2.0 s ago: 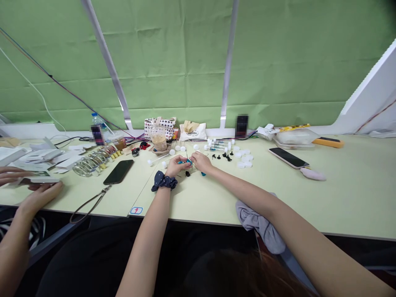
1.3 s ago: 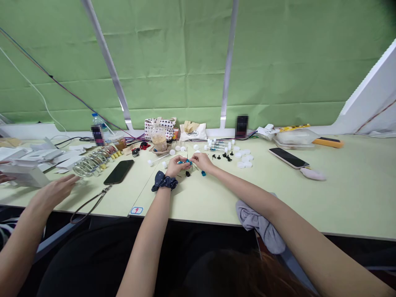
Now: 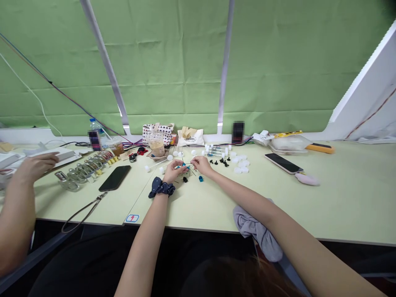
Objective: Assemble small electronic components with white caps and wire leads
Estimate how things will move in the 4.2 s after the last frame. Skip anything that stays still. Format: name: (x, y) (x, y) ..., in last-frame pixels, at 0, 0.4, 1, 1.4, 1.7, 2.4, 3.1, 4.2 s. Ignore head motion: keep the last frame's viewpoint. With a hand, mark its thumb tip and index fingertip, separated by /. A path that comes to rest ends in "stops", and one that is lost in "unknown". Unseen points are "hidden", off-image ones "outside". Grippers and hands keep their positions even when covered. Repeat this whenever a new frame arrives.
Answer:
left hand: (186, 167)/(183, 164) (186, 168)/(183, 164) (187, 168)/(185, 164) (183, 164)/(181, 162) (178, 161)/(178, 159) (178, 161)/(179, 159) (179, 161)/(179, 160) (183, 166)/(182, 163)
right hand: (191, 162)/(191, 165) (191, 164)/(192, 165) (192, 166)/(191, 163) (194, 165)/(194, 166) (196, 170)/(195, 171) (203, 168)/(202, 167) (206, 164)/(204, 163) (188, 170)/(189, 168)

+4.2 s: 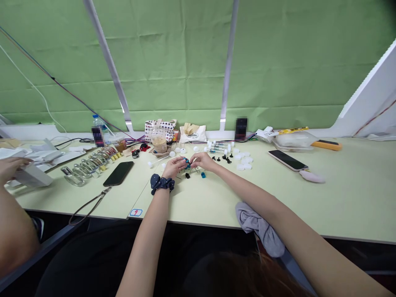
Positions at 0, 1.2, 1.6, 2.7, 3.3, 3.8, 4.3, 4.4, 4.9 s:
right hand: (190, 166)/(191, 164) (191, 160)/(191, 158) stops

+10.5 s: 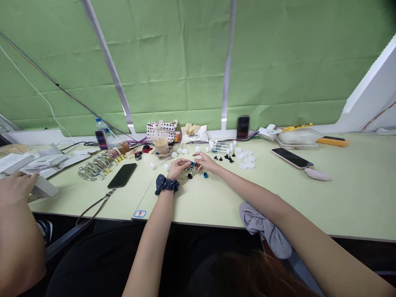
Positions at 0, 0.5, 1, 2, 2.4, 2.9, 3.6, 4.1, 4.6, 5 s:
teal component with wire lead: (192, 164) (192, 164) (191, 163) (201, 154) (205, 156) (202, 154) (198, 156) (198, 157) (195, 157) (193, 158)
clear plastic tube: hidden hidden hidden (179, 159) (182, 158) (192, 159) stops
left hand: (190, 163)/(189, 161) (190, 163)/(189, 161) (189, 163)/(189, 161) (176, 167)/(173, 162) (182, 164)/(180, 159) (188, 165)/(187, 158) stops
right hand: (193, 160)/(193, 157) (193, 160)/(193, 157) (192, 161)/(192, 158) (200, 158)/(199, 154) (208, 146)/(204, 157) (203, 149)/(204, 152) (203, 149)/(202, 154) (208, 147)/(207, 155) (203, 151)/(203, 154) (203, 153)/(203, 153)

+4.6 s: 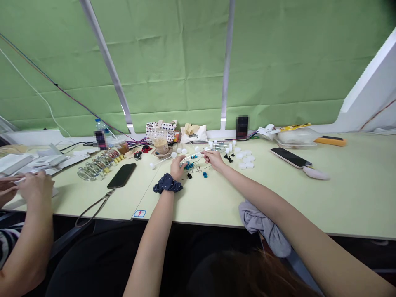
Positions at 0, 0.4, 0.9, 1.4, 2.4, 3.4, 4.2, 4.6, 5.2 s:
teal component with wire lead: (194, 157) (193, 158) (192, 160) (190, 157) (183, 158) (188, 162) stops
small white cap: hidden hidden hidden hidden hidden (238, 153) hidden hidden (229, 146)
right hand: (203, 151)/(202, 154) (203, 153)/(202, 152) (202, 157)/(202, 156) (204, 150)/(206, 152) (198, 170)/(200, 167) (201, 152)/(202, 152) (233, 156)/(234, 151) (234, 157)/(235, 153) (228, 148)/(230, 144)

